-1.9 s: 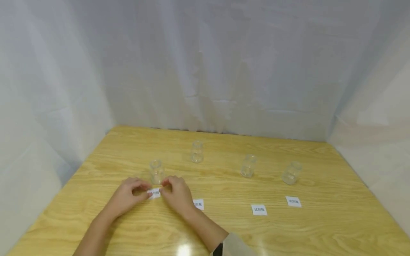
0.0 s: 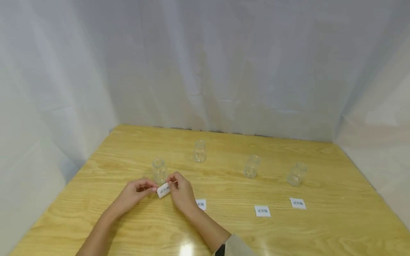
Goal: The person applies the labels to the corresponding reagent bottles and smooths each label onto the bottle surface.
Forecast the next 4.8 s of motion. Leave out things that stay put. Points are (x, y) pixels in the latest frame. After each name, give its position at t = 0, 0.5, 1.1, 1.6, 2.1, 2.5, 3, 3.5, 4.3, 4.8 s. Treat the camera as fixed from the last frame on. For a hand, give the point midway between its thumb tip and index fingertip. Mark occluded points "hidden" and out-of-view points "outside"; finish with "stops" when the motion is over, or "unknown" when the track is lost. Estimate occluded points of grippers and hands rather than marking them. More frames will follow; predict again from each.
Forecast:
left hand: (153, 186) (154, 187) (154, 188) (153, 188) (153, 188) (153, 188) (153, 188) (153, 188) (149, 184) (142, 182)
right hand: (164, 180) (164, 180) (164, 180) (164, 180) (163, 180) (161, 181) (153, 188) (154, 187) (159, 183) (161, 181)

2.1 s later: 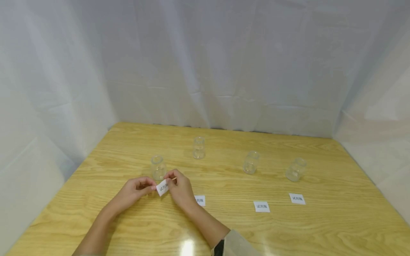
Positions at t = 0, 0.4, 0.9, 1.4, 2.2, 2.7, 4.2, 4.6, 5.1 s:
white printed adhesive label: (163, 188) (161, 188) (156, 186) (156, 186) (158, 184) (158, 181) (159, 179) (161, 179) (162, 176)
blank label backing paper: hidden hidden hidden hidden (155, 184) (150, 183) (139, 191) (143, 189) (143, 189)
left hand: (153, 185) (153, 185) (152, 185) (153, 185) (148, 181) (142, 179) (131, 184) (149, 177) (160, 181)
right hand: (163, 177) (160, 177) (153, 185) (153, 184) (158, 180) (160, 178) stops

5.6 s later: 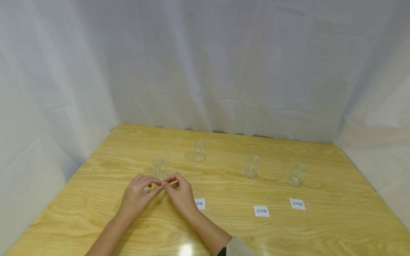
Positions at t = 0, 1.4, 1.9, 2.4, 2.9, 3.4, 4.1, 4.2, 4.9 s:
left hand: (159, 185) (150, 178) (149, 178) (150, 177) stops

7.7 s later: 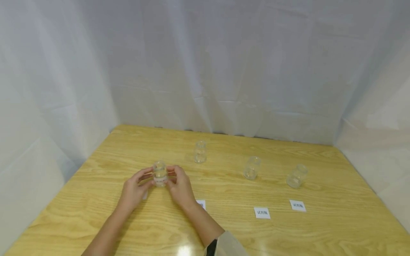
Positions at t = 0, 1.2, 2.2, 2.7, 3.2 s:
left hand: (151, 174) (154, 175) (151, 172) (150, 170) (144, 166)

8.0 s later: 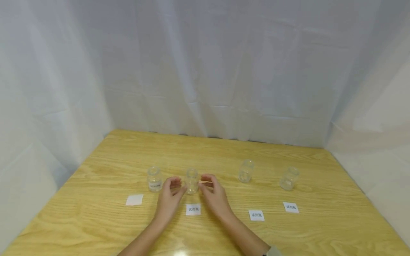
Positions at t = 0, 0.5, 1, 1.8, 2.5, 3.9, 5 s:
white printed adhesive label: (193, 210) (193, 210) (194, 209) (194, 210) (193, 209) (198, 199) (195, 202)
left hand: (180, 180) (186, 203) (186, 206) (187, 207) (184, 207) (187, 196) (189, 201)
right hand: (196, 179) (193, 202) (193, 206) (194, 207) (194, 206) (199, 196) (193, 200)

